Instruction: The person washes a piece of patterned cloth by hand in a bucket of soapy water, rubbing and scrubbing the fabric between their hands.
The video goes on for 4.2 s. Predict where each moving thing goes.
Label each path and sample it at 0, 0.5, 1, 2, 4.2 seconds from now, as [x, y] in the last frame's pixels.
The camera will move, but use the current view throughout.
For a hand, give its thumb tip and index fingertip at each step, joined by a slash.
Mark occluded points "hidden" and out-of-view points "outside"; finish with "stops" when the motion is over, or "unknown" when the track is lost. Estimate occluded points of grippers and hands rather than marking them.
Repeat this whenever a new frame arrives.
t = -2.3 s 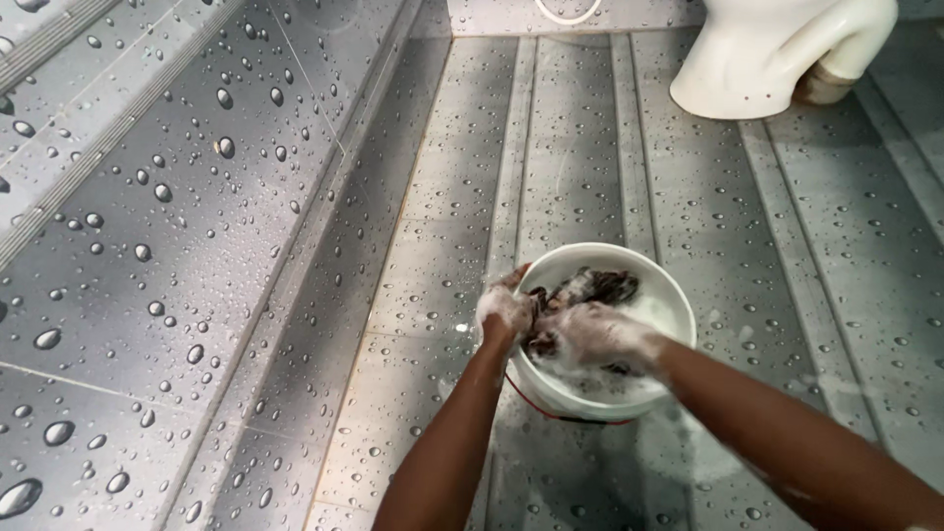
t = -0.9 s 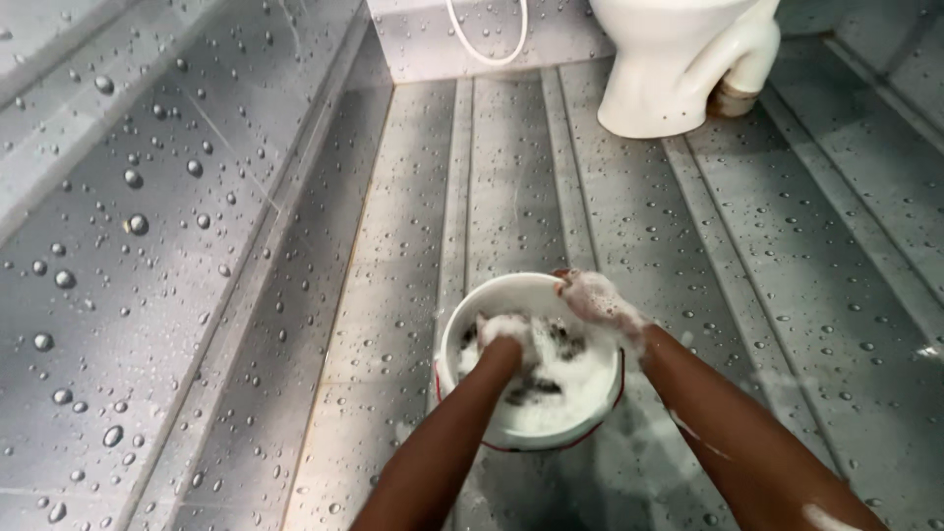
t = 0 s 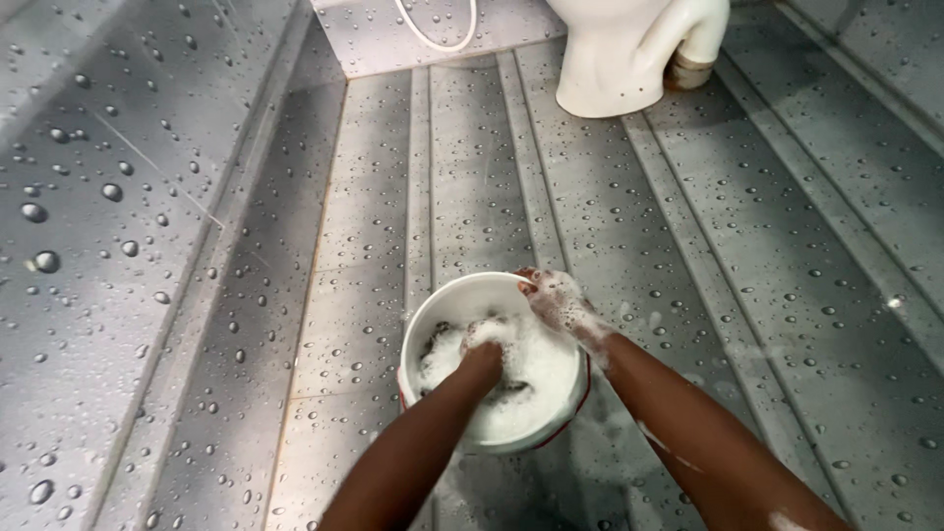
dark patterned cloth: [487, 369] [498, 373] [506, 334] [508, 344] [481, 334]
left hand: [501, 367]/[505, 358] [499, 350]/[501, 342] [494, 316]/[495, 308] [488, 355]/[480, 354] [460, 301]/[460, 288]
right hand: [521, 282]/[519, 276] [515, 276]/[516, 269] [521, 281]/[520, 276] [517, 283]/[520, 280] [488, 290]/[475, 269]

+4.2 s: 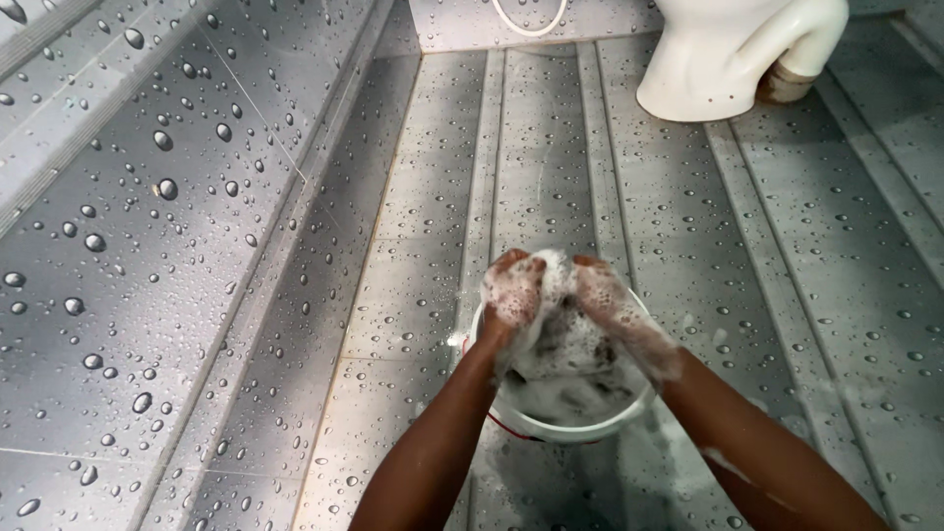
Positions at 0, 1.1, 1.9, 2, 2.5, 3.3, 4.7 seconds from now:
dark patterned cloth: [558, 327] [551, 327] [548, 339] [554, 343] [554, 344] [564, 352] [562, 352]
left hand: [540, 292]/[541, 281] [555, 388]/[550, 383] [547, 327]/[546, 327] [553, 326]/[550, 327] [551, 330]/[543, 331] [586, 300]/[592, 303] [553, 280]/[565, 288]
right hand: [574, 285]/[561, 263] [598, 360]/[586, 352] [577, 326]/[570, 318] [576, 323]/[569, 316] [572, 320]/[565, 313] [569, 309]/[562, 298] [548, 308]/[544, 298]

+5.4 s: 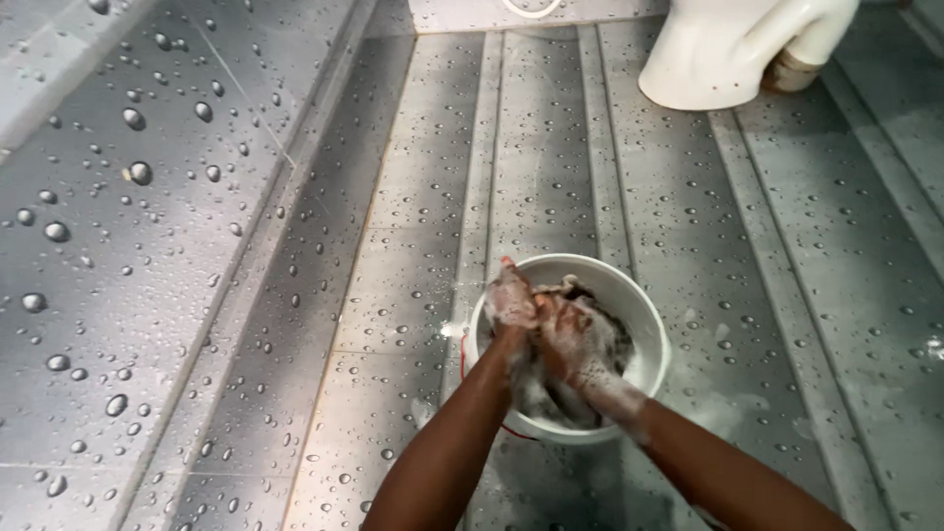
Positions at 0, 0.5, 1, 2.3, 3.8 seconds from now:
left hand: [540, 263]/[550, 273] [522, 277]/[510, 266] [502, 289]/[515, 273] [498, 296]/[505, 281] [501, 297]/[503, 287]
right hand: [541, 312]/[537, 302] [562, 297]/[562, 289] [510, 363]/[518, 324] [529, 367]/[516, 342] [551, 305]/[543, 300]

